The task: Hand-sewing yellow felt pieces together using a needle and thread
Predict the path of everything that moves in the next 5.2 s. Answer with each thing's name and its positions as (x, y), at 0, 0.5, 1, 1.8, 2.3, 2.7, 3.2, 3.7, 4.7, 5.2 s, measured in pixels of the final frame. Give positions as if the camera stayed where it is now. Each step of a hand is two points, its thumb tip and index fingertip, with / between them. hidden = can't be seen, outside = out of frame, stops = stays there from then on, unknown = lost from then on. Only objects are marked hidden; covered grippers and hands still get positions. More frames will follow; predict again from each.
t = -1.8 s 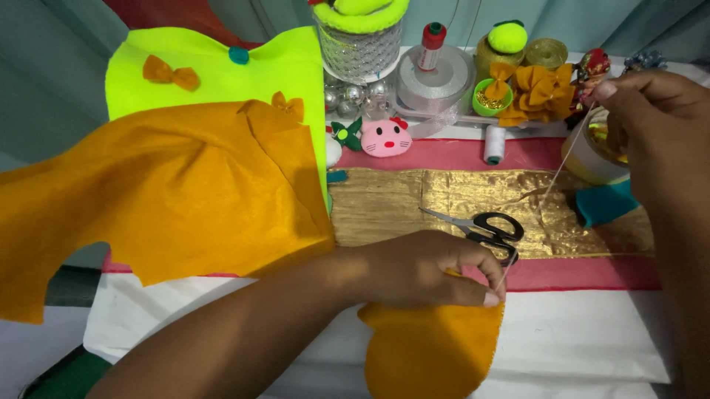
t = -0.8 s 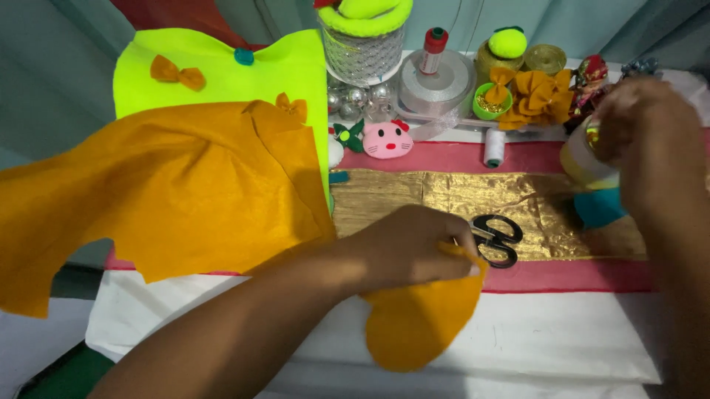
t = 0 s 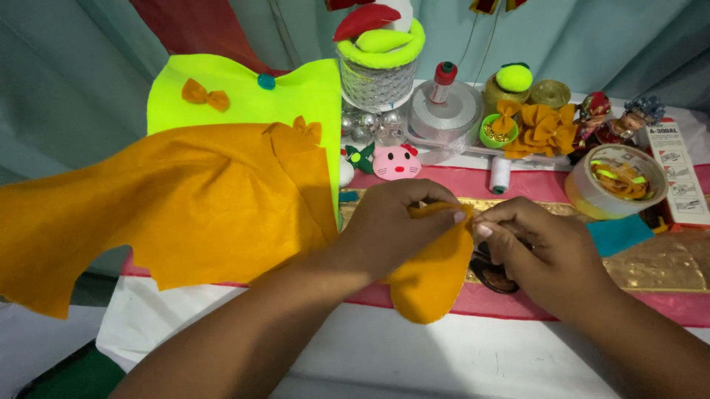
yellow mitten-shaped felt piece: (430, 269) (432, 272) (432, 273) (433, 272) (433, 277) (437, 290) (433, 284) (433, 287) (438, 309) (440, 301)
sewing needle with white thread: (474, 221) (472, 223) (472, 225) (476, 224) (474, 227) (484, 230) (486, 228) (583, 183) (503, 209) (484, 234)
left hand: (456, 212)/(459, 212) (461, 215)/(470, 216) (463, 223)/(464, 217) (452, 214)/(456, 213) (451, 220)/(463, 216) (474, 239)/(475, 236) (460, 228)/(467, 229) (463, 235)/(468, 236) (478, 274)/(491, 271) (474, 259)/(484, 255)
right hand: (487, 232)/(482, 226) (482, 236)/(476, 237) (476, 233)/(474, 245) (485, 245)/(486, 217) (475, 264)/(483, 220) (471, 259)/(495, 213) (492, 238)/(482, 238) (601, 190)/(597, 204) (515, 181)/(512, 142) (486, 232)/(476, 230)

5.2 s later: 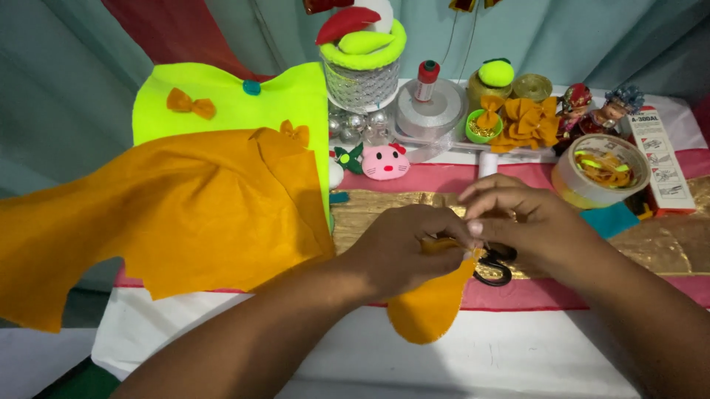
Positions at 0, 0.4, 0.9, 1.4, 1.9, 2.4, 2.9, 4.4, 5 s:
yellow mitten-shaped felt piece: (429, 295) (432, 306) (429, 312) (426, 294) (427, 285) (429, 292) (432, 300) (444, 329) (441, 335)
sewing needle with white thread: (470, 227) (540, 159) (597, 113) (535, 170) (469, 230) (473, 233) (475, 204) (485, 204) (498, 188)
left hand: (461, 252)/(470, 248) (468, 277)/(478, 275) (467, 295)/(475, 286) (468, 252)/(461, 259) (459, 234)/(452, 233) (463, 251)/(460, 246) (460, 268)/(503, 251) (478, 297)/(485, 290) (484, 312)/(483, 291)
right hand: (472, 225)/(463, 224) (552, 142)/(559, 146) (625, 93)/(618, 94) (585, 128)/(562, 150) (483, 237)/(471, 225) (477, 228)/(476, 232) (480, 198)/(466, 199) (489, 192)/(490, 214) (503, 178)/(504, 199)

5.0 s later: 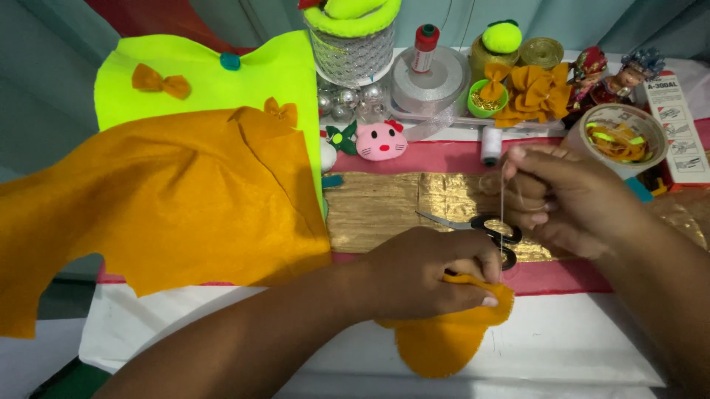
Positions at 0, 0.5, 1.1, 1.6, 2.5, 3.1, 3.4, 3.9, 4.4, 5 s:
yellow mitten-shaped felt piece: (443, 326) (432, 319) (421, 253) (425, 263) (430, 273) (430, 268) (432, 263) (424, 297) (423, 278) (422, 264)
sewing needle with white thread: (505, 166) (556, 117) (512, 171) (475, 215) (473, 215) (466, 214) (467, 183) (534, 135) (492, 207) (474, 205)
left hand: (489, 302)/(488, 279) (481, 285)/(474, 276) (451, 194)/(446, 198) (456, 206)/(454, 211) (460, 223)/(466, 219) (463, 218)/(465, 209) (460, 210)/(468, 205) (464, 249)/(477, 240) (456, 235)/(473, 220) (454, 221)/(463, 199)
right hand: (510, 155)/(511, 178) (575, 110)/(562, 129) (500, 201)/(473, 157) (486, 227)/(472, 177) (484, 228)/(467, 177) (470, 228)/(459, 185) (494, 169)/(470, 167) (531, 143)/(534, 147) (501, 194)/(480, 184) (476, 214)/(467, 216)

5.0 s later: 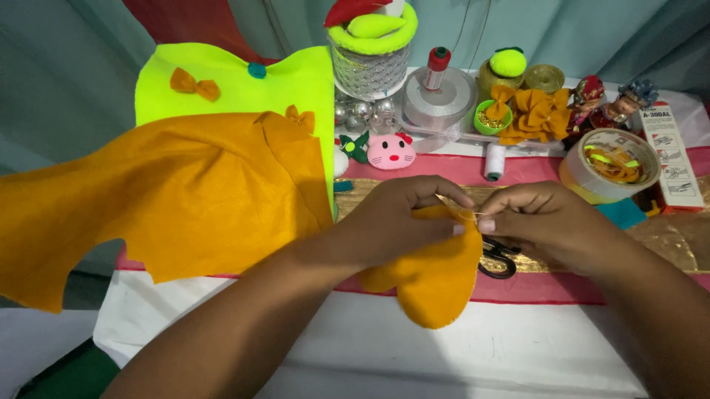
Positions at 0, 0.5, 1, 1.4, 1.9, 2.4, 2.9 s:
yellow mitten-shaped felt piece: (429, 266) (430, 274) (427, 290) (430, 313) (436, 302) (427, 314) (427, 312)
sewing needle with white thread: (479, 215) (479, 211) (482, 224) (475, 236) (478, 227) (474, 240) (544, 199)
left hand: (461, 226)/(470, 207) (458, 235)/(463, 214) (467, 248)/(468, 223) (466, 278)/(486, 261) (474, 268)/(483, 229) (466, 282)/(477, 214) (467, 282)/(452, 191)
right hand: (481, 224)/(472, 225) (485, 224)/(469, 209) (493, 224)/(492, 232) (489, 221)/(480, 215) (489, 213)/(482, 209) (484, 229)/(476, 222) (598, 120)/(549, 136)

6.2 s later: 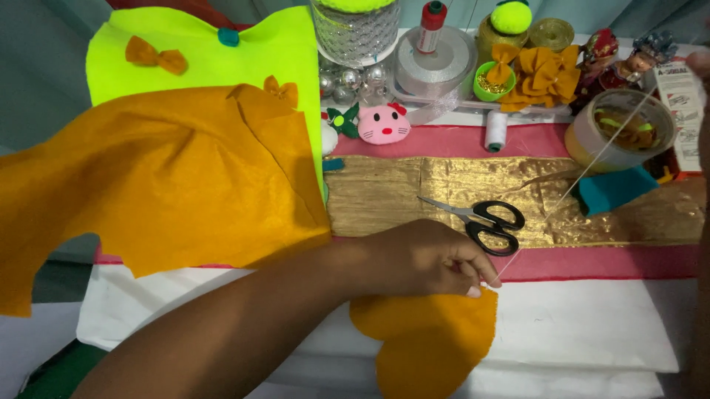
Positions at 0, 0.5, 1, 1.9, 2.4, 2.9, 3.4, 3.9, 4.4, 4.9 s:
yellow mitten-shaped felt piece: (432, 335) (433, 334) (452, 284) (476, 215) (454, 233) (461, 248) (448, 214) (444, 229) stops
sewing needle with white thread: hidden hidden hidden hidden hidden hidden (491, 180) (469, 179) (471, 180) (473, 184)
left hand: (478, 293)/(494, 282) (481, 293)/(484, 280) (454, 221)/(466, 220) (436, 188)/(437, 188) (404, 179)/(426, 167) (460, 192)/(469, 184) (447, 159)/(447, 157) (454, 176)/(459, 174) (456, 177)/(463, 179) (460, 187)/(462, 187)

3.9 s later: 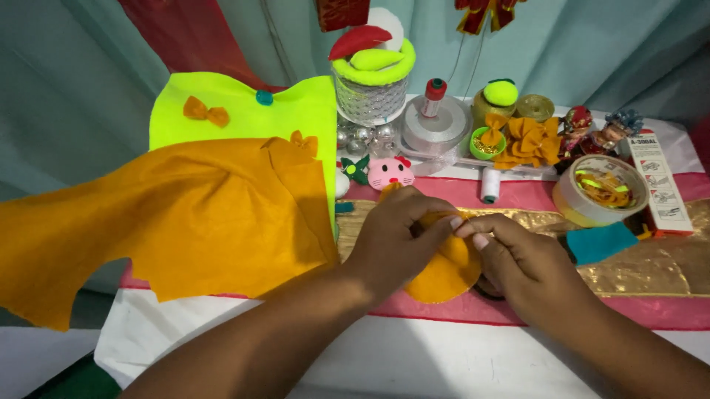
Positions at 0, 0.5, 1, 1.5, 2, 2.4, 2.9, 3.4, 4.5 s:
yellow mitten-shaped felt piece: (444, 266) (444, 266) (446, 265) (440, 256) (444, 249) (446, 253) (454, 251) (441, 227) (465, 262)
sewing needle with white thread: (466, 223) (468, 224) (470, 228) (466, 231) (470, 229) (492, 233) (492, 229) (449, 256) (548, 152)
left hand: (453, 219)/(457, 218) (454, 220)/(460, 222) (458, 229)/(460, 229) (459, 231)/(457, 224) (452, 222)/(457, 213) (461, 239)/(455, 238) (457, 234)/(466, 224) (439, 205)/(446, 202) (478, 285)/(489, 280)
right hand: (486, 239)/(460, 234) (480, 239)/(464, 245) (481, 239)/(469, 250) (467, 245)/(461, 245) (470, 255)/(465, 242) (470, 249)/(497, 237) (509, 227)/(488, 185) (468, 300)/(454, 274) (570, 144)/(562, 144)

